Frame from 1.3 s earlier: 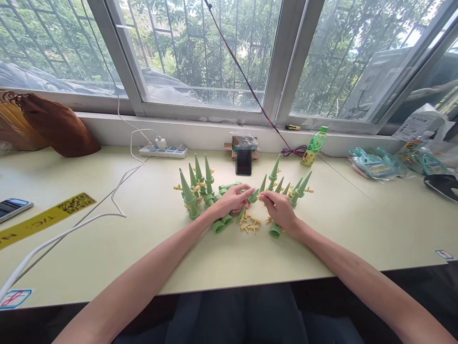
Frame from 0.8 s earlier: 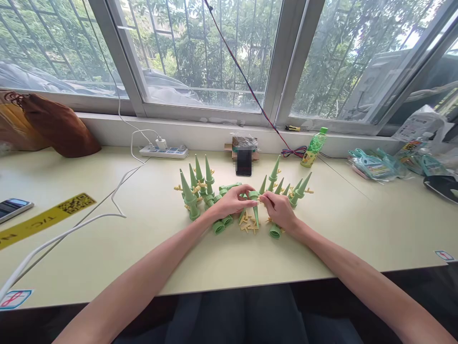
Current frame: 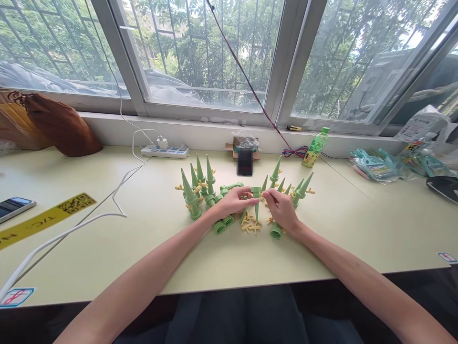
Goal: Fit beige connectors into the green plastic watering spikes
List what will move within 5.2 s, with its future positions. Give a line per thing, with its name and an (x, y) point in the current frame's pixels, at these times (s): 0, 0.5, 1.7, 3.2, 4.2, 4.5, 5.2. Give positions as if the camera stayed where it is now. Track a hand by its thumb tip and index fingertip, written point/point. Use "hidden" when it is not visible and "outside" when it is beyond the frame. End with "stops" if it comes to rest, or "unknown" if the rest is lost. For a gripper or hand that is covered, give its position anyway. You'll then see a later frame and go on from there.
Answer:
green plastic watering spike: (256, 202) (256, 200) (257, 198) (256, 195) (256, 198) (256, 194) (258, 192)
left hand: (261, 202)/(248, 201) (261, 203)/(249, 201) (261, 203)/(249, 203) (259, 203)/(263, 195) (257, 194)/(257, 184) (257, 198)/(257, 185) (258, 194)/(260, 190)
right hand: (265, 193)/(263, 200) (265, 193)/(267, 203) stops

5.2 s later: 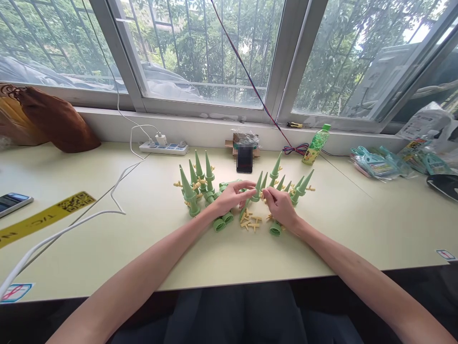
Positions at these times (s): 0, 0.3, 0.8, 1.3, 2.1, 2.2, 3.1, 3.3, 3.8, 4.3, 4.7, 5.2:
green plastic watering spike: (258, 189) (259, 188) (256, 194) (255, 202) (256, 196) stops
left hand: (257, 191)/(259, 187) (254, 184)/(257, 191) (257, 189)/(259, 192) (260, 199)/(258, 188) (260, 198)/(252, 199) (260, 199)/(251, 199) (261, 205)/(257, 194) (261, 204)/(259, 193) (257, 192)/(260, 189) (258, 194)/(259, 188) (257, 193)/(256, 182) (258, 196)/(255, 181)

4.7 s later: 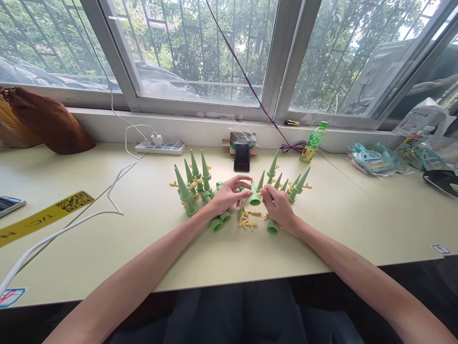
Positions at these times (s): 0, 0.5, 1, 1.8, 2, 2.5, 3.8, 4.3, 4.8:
left hand: (254, 192)/(253, 181) (255, 195)/(252, 180) (254, 198)/(256, 187) (254, 187)/(251, 206) (254, 187)/(252, 206) (255, 191)/(253, 206) (259, 203)/(249, 198) (258, 202)/(251, 198) (252, 185)/(255, 205)

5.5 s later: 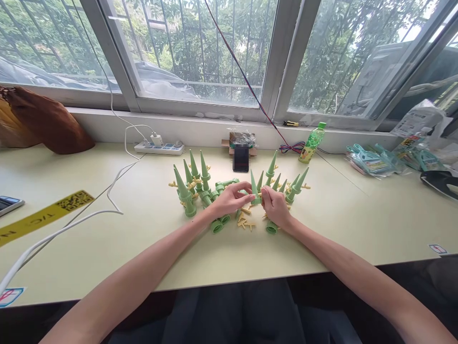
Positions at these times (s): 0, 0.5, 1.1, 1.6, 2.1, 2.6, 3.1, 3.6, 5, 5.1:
green plastic watering spike: (255, 191) (254, 192) (256, 190) (256, 191) (255, 197) (254, 201) (253, 199) (253, 201) (251, 204) (251, 204)
left hand: (257, 197)/(254, 197) (259, 198)/(259, 197) (255, 189)/(260, 187) (253, 185)/(245, 202) (256, 192)/(250, 208) (258, 200)/(250, 199) (256, 197)/(244, 198) (255, 197)/(250, 200) (254, 197)/(254, 201) (254, 197)/(254, 201)
right hand: (263, 189)/(266, 202) (261, 189)/(266, 202) (261, 188)/(263, 201) (263, 187)/(266, 199) (261, 190)/(265, 201) (260, 189)/(263, 202) (257, 192)/(264, 205) (259, 192)/(259, 195) (251, 199)/(247, 196) (252, 199)/(247, 196)

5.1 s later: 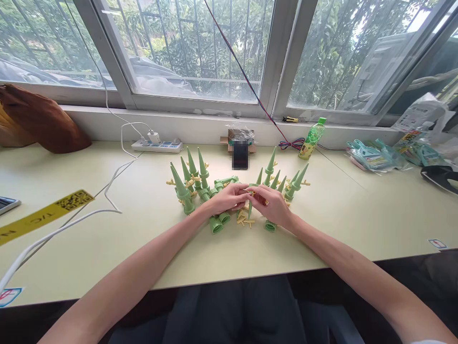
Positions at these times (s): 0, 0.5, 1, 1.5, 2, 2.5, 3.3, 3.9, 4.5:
green plastic watering spike: (250, 202) (251, 201) (251, 202) (250, 200) (249, 200) (243, 197) (242, 196) (242, 201) (242, 206)
left hand: (253, 195)/(253, 198) (254, 195)/(253, 199) (254, 195)/(253, 199) (254, 194)/(256, 196) (254, 194)/(255, 184) (251, 193)/(249, 183) (247, 196)/(248, 186) (250, 198)/(246, 199) (251, 190)/(247, 196)
right hand: (251, 197)/(246, 193) (251, 197)/(245, 195) (252, 197)/(246, 194) (251, 200)/(246, 191) (255, 192)/(250, 189) (259, 189)/(256, 189) (262, 190)/(257, 188) (260, 195)/(257, 190) (262, 195)/(256, 191)

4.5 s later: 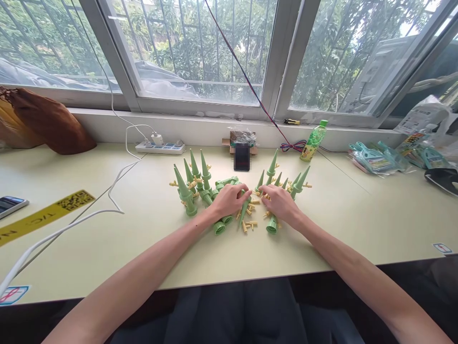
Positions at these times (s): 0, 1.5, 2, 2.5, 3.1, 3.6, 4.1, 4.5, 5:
right hand: (264, 197)/(258, 193) (256, 194)/(254, 193) (260, 192)/(259, 192) (260, 192)/(260, 192) (261, 196)/(262, 199) (258, 196)/(259, 198) (254, 198)/(255, 196) (254, 197)/(255, 197) (254, 196)/(258, 202)

